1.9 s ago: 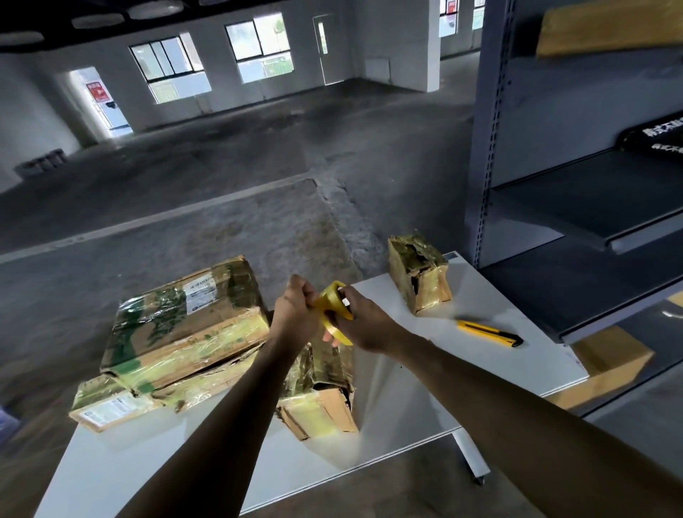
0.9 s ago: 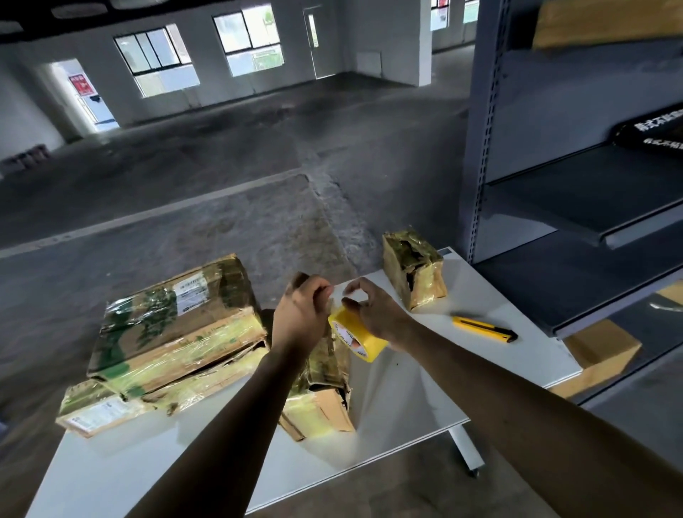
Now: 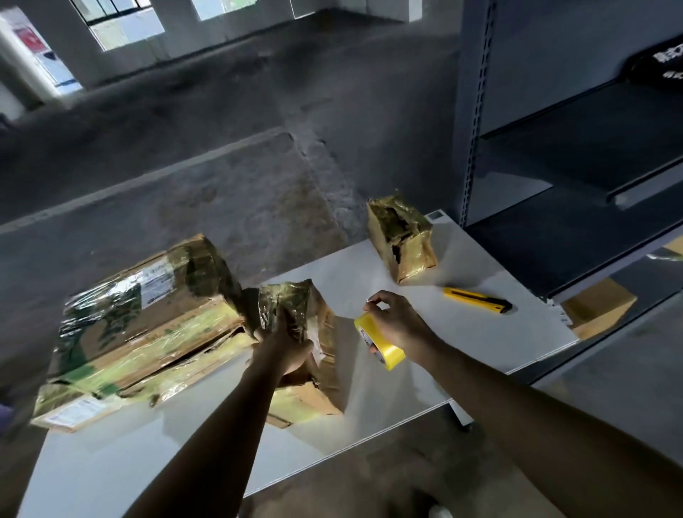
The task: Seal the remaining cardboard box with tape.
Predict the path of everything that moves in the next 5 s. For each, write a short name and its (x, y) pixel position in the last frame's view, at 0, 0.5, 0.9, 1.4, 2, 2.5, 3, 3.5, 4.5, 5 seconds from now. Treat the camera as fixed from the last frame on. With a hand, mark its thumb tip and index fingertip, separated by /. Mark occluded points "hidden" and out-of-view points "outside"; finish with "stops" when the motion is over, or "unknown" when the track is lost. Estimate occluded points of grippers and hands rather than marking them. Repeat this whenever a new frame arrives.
yellow tape roll: (379, 342) (373, 307) (355, 333) (328, 349) (352, 394) (347, 409) (352, 421) (351, 416) (375, 421) (384, 429)
cardboard box with red print: (299, 352) (316, 337) (305, 359) (299, 384) (285, 367) (295, 358) (299, 359) (296, 358) (300, 359) (301, 365)
left hand: (313, 344)/(275, 300) (298, 334)/(289, 356) (286, 361)/(286, 371) (290, 307)/(294, 308) (281, 335)/(283, 336) (288, 355)/(289, 353) (288, 374)/(291, 361) (303, 373)/(305, 367) (333, 417)/(315, 370) (337, 414)/(317, 364)
right hand: (369, 304)/(366, 309) (367, 271)/(361, 274) (341, 297)/(338, 300) (304, 314)/(306, 310) (324, 354)/(368, 375) (327, 367)/(361, 377) (336, 384)/(360, 391) (342, 398)/(365, 401) (357, 405)/(384, 411) (360, 403)/(386, 411)

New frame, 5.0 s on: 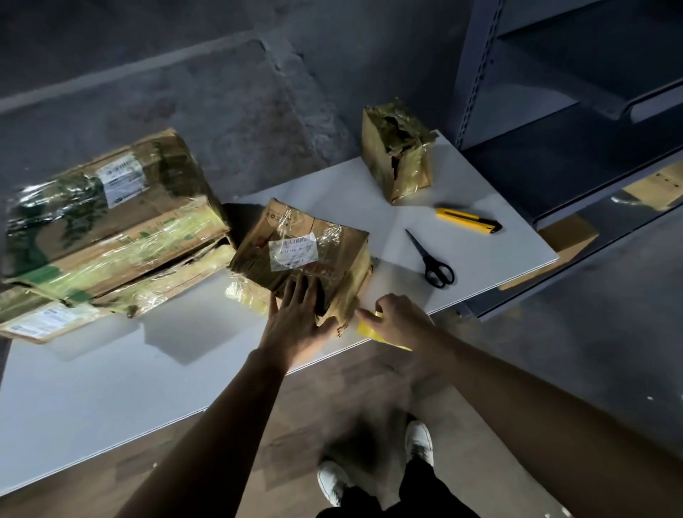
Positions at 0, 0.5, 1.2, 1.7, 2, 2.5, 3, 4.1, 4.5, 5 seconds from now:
yellow tape roll: (379, 332) (375, 328) (363, 235) (302, 229) (355, 218) (366, 251) (342, 269) (276, 302) (319, 282) (345, 276)
cardboard box with red print: (301, 267) (303, 266) (314, 222) (302, 276) (283, 269) (288, 268) (285, 275) (314, 298) (282, 307) (270, 309)
left hand: (337, 315)/(312, 272) (340, 296)/(311, 273) (300, 233)/(296, 243) (267, 250)/(277, 265) (246, 247)/(256, 271) (261, 249)/(251, 221) (309, 235)/(247, 221) (252, 318)/(266, 314) (222, 311)/(223, 315) (210, 320)/(213, 327)
right hand: (357, 308)/(380, 317) (357, 308)/(385, 318) (368, 187)/(388, 225) (282, 174)/(298, 190) (318, 165)/(347, 188) (345, 208)/(393, 221) (330, 226)/(370, 246) (254, 274)/(295, 295) (284, 261)/(325, 263) (308, 274)/(333, 249)

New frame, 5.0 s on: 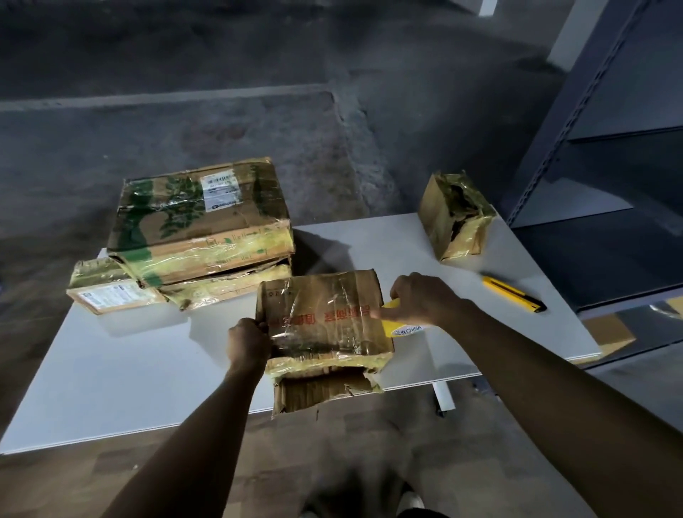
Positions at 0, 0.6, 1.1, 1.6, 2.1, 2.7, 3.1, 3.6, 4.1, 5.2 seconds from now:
yellow tape roll: (401, 319) (420, 337) (418, 343) (410, 342) (410, 341) (415, 332) (407, 265) (313, 261) (298, 278) (325, 287)
cardboard box with red print: (323, 333) (326, 335) (330, 330) (325, 325) (329, 323) (329, 317) (338, 288) (313, 316) (285, 326) (301, 319)
left hand: (263, 329)/(263, 337) (264, 332)/(257, 331) (301, 319)/(285, 285) (361, 306)/(342, 279) (389, 315)/(367, 288) (400, 341)/(359, 304) (365, 279)/(355, 256) (286, 289)/(284, 260) (252, 308)/(267, 304) (329, 316)/(292, 264)
right hand: (370, 309)/(392, 291) (380, 327)/(415, 311) (381, 329)/(421, 331) (383, 329)/(420, 337) (392, 327)/(420, 337) (411, 303)/(430, 333) (414, 222)/(420, 258) (313, 221)/(310, 225) (281, 226)/(307, 259) (319, 243)/(355, 271)

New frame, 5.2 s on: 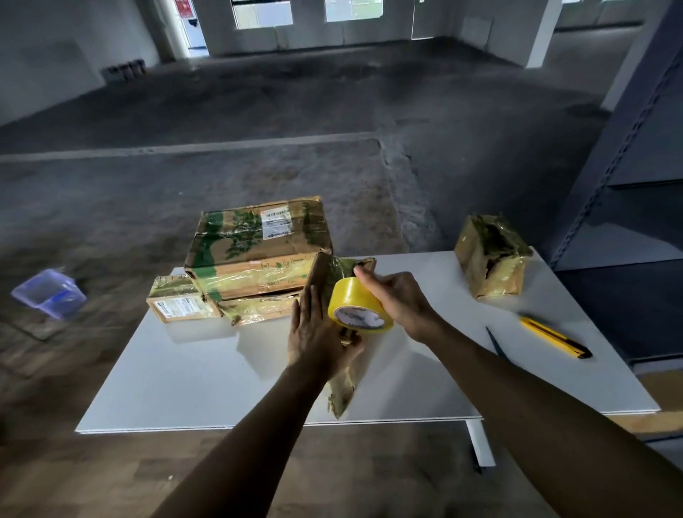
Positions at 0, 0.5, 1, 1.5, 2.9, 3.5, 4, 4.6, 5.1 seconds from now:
yellow tape roll: (360, 305) (370, 305) (388, 299) (379, 330) (396, 347) (398, 349) (374, 349) (359, 332) (379, 337)
cardboard box with red print: (336, 336) (335, 330) (351, 328) (399, 354) (415, 357) stops
black scissors: (498, 347) (498, 347) (498, 347) (498, 347) (520, 349) (506, 320) (408, 345) (374, 408) (365, 394)
left hand: (362, 336)/(332, 287) (359, 326)/(346, 298) (338, 295)/(334, 293) (343, 346)/(348, 315) (446, 337)/(428, 328) (428, 324)/(407, 316) (367, 355)/(363, 340) (359, 343)/(353, 334) (377, 347)/(376, 332)
right hand: (356, 267)/(386, 294) (356, 272)/(369, 298) (373, 262)/(404, 289) (368, 303)/(373, 313) (508, 364)/(515, 363) (481, 327)/(490, 329) (405, 354)/(425, 345) (380, 417)/(401, 418) (371, 394)/(390, 399)

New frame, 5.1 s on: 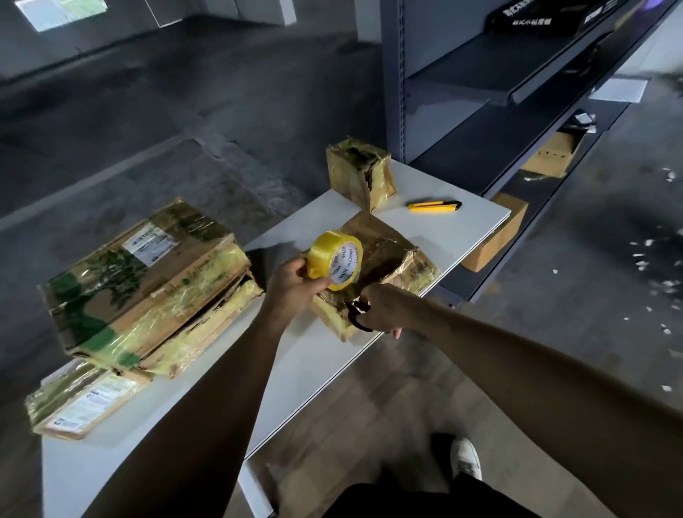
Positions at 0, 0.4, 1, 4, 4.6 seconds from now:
yellow tape roll: (335, 261) (319, 255) (294, 228) (402, 207) (402, 207)
cardboard box with red print: (374, 272) (374, 272) (374, 272) (311, 232) (313, 236)
black scissors: (354, 311) (348, 306) (343, 265) (425, 225) hidden
left hand: (334, 278)/(324, 270) (322, 271)/(310, 271) (300, 245)/(291, 254) (266, 249)/(272, 272) (253, 208)/(281, 233)
right hand: (354, 317)/(369, 313) (351, 313)/(361, 307) (350, 287)/(358, 255) (352, 204)/(363, 206) (324, 193)/(334, 190)

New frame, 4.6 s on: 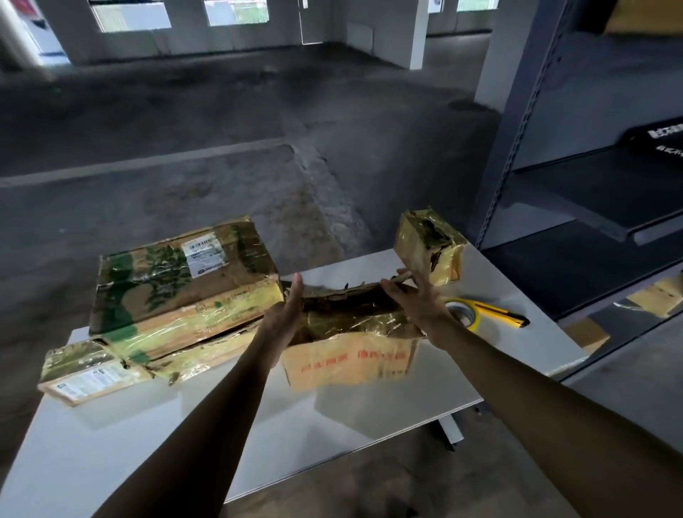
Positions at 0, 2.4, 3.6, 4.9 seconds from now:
yellow tape roll: (460, 314) (463, 310) (407, 237) (341, 178)
cardboard box with red print: (348, 333) (373, 334) (360, 340) (360, 340)
left hand: (302, 272)/(322, 299) (398, 332)/(387, 286) (378, 239)/(379, 214) (322, 198)/(337, 193)
right hand: (379, 278)/(392, 274) (449, 335)/(448, 316) (391, 238)/(383, 236) (347, 189)/(336, 182)

